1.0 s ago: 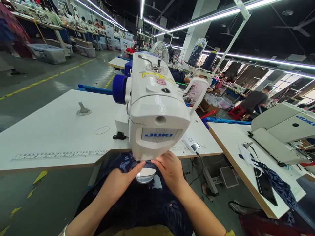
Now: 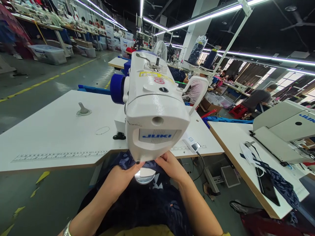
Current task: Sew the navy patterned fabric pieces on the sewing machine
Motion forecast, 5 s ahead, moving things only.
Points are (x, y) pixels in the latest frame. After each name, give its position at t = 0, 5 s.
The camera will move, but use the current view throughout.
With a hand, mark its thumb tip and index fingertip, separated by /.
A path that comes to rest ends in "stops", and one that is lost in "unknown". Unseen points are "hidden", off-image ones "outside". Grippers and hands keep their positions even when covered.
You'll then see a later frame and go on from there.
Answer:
left hand: (143, 158)/(140, 157) (139, 188)/(133, 199)
right hand: (155, 158)/(154, 156) (151, 194)/(150, 188)

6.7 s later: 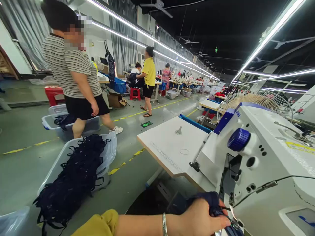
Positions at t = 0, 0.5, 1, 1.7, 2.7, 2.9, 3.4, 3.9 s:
navy patterned fabric piece: (213, 205) (217, 212) (228, 228) (228, 226) (228, 226) (230, 228) (232, 232) (232, 232)
left hand: (232, 228)/(228, 217) (227, 218)/(225, 220) (233, 219)/(213, 221) (234, 221)/(208, 220) (235, 220)/(212, 215) (237, 217)/(224, 216) (226, 209)/(214, 218) (229, 208)/(225, 213)

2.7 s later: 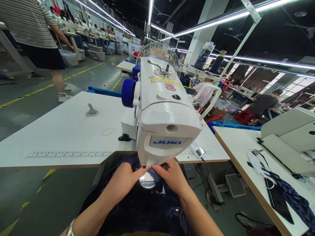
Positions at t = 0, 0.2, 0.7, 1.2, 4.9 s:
left hand: (150, 165)/(134, 177) (150, 163)/(145, 168) (144, 162)/(138, 177) (145, 161)/(147, 164) unknown
right hand: (154, 166)/(154, 164) (152, 165)/(154, 153) (163, 164)/(162, 161) (163, 164)/(163, 162) unknown

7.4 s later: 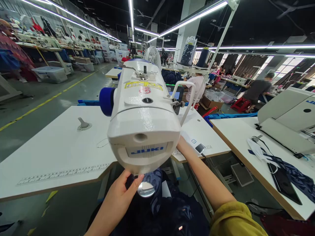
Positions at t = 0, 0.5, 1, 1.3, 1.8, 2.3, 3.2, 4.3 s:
left hand: (143, 173)/(141, 171) (143, 173)/(139, 173) (145, 173)/(140, 173) (144, 174)/(140, 173) (145, 174)/(143, 173) (146, 173)/(143, 175) (147, 168)/(146, 164) (140, 169)/(143, 163)
right hand: (171, 136)/(169, 137) (173, 145)/(168, 144) (162, 167)/(164, 166) (162, 173)/(161, 171) (157, 173)/(155, 172) (155, 174)/(150, 174) (152, 169)/(155, 167) (161, 169)/(159, 166)

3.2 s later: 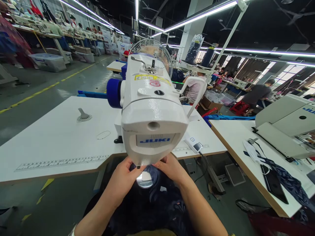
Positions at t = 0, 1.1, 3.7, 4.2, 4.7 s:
navy patterned fabric piece: (153, 177) (152, 177) hidden (186, 215) hidden
left hand: (147, 161)/(145, 157) (140, 161)/(142, 156) unknown
right hand: (152, 162)/(154, 160) (160, 162)/(158, 160) unknown

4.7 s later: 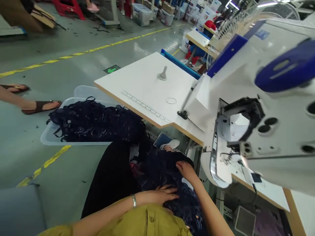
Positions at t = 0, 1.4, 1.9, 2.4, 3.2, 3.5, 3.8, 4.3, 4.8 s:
navy patterned fabric piece: hidden (136, 156) (138, 154) (141, 153) (137, 147) (140, 149) (148, 162) (138, 165) (146, 167)

